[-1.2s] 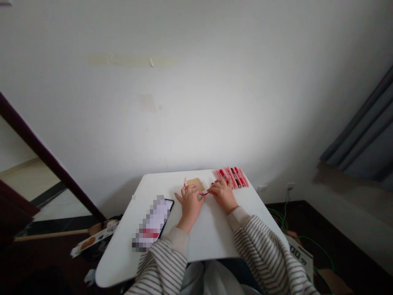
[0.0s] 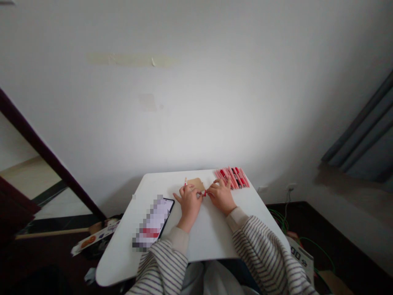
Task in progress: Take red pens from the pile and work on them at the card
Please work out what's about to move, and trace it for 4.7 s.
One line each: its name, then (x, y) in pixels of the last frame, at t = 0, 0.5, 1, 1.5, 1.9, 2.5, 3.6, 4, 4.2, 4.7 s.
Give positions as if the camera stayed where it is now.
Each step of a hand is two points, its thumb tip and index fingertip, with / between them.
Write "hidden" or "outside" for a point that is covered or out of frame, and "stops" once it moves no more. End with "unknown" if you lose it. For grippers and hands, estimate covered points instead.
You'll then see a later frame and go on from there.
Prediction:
clear pen barrel with red grip: (185, 184) (186, 186) (187, 187) (199, 192) (194, 189) (191, 189) (190, 192) (195, 190) (199, 190) (202, 190)
left hand: (201, 196)/(201, 195) (188, 193)/(186, 189) (186, 191)/(184, 190) (199, 193)/(199, 191) (194, 192)/(194, 190) (190, 192)/(190, 190) (189, 192)/(188, 194) (194, 192)/(194, 190) (198, 191)/(198, 190) (199, 191)/(200, 190)
right hand: (209, 192)/(206, 194) (218, 188)/(214, 187) (220, 188)/(216, 186) (213, 189)/(210, 187) (217, 187)/(216, 187) (215, 188)/(211, 188) (207, 188)/(202, 189) stops

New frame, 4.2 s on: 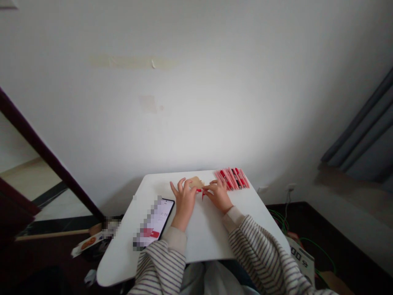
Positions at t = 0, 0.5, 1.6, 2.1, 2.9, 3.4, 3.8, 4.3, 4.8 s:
clear pen barrel with red grip: (198, 190) (201, 190) (188, 192) (187, 192) (184, 191) hidden hidden hidden hidden
left hand: (197, 192)/(198, 190) (198, 191)/(199, 190) (187, 192)/(185, 192) (188, 193)/(184, 192) (188, 195)/(183, 193) (188, 194)/(184, 189) (202, 193)/(201, 190) (204, 194)/(203, 190) (203, 192)/(204, 190)
right hand: (205, 191)/(202, 188) (204, 191)/(202, 188) (199, 195)/(198, 192) (199, 195)/(197, 190) (217, 194)/(208, 187) (208, 195)/(203, 195) (213, 186)/(211, 186) stops

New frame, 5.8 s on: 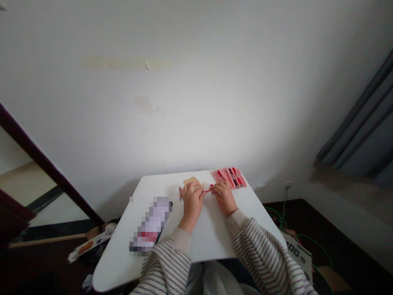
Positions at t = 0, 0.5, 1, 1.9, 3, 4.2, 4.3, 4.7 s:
red ink refill: (207, 191) (207, 191) (207, 192) (202, 190) (206, 193) (199, 189) stops
left hand: (204, 193)/(205, 192) (203, 193)/(205, 192) (204, 193)/(205, 192) (200, 193)/(200, 191) (203, 193)/(203, 192) (195, 193)/(196, 193) stops
right hand: (212, 189)/(209, 189) (212, 189)/(209, 190) (211, 190)/(207, 188) (214, 193)/(209, 194) (213, 191)/(206, 189) (219, 185)/(216, 182) stops

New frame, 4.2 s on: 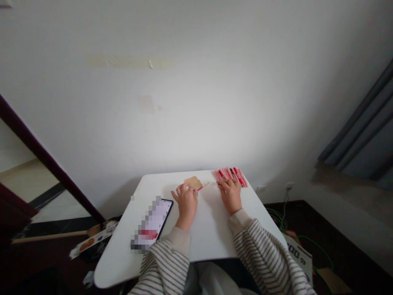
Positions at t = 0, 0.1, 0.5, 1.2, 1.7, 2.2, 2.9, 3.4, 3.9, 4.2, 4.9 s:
clear pen barrel with red grip: hidden hidden hidden hidden hidden hidden hidden hidden hidden (186, 194) (191, 187)
red ink refill: (200, 188) (200, 189) (201, 190) (202, 190) (205, 188) (207, 184) (206, 188) (204, 190) (205, 188) stops
left hand: (195, 192)/(196, 192) (194, 192)/(195, 191) (193, 191)/(196, 192) (192, 191)/(196, 190) (197, 191)/(194, 181) (196, 195)/(196, 195) (191, 190)/(194, 190) (194, 191)/(197, 191) (191, 189)/(191, 184) (185, 192)/(181, 191) (188, 189)/(190, 186)
right hand: (220, 184)/(217, 182) (220, 184)/(218, 182) (218, 186)/(216, 183) (213, 189)/(210, 188) stops

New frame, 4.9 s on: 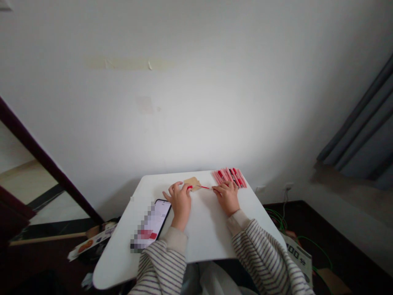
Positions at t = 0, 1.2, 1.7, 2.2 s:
clear pen barrel with red grip: (190, 188) (201, 192) stops
left hand: (188, 190)/(190, 187) (196, 193)/(199, 191) stops

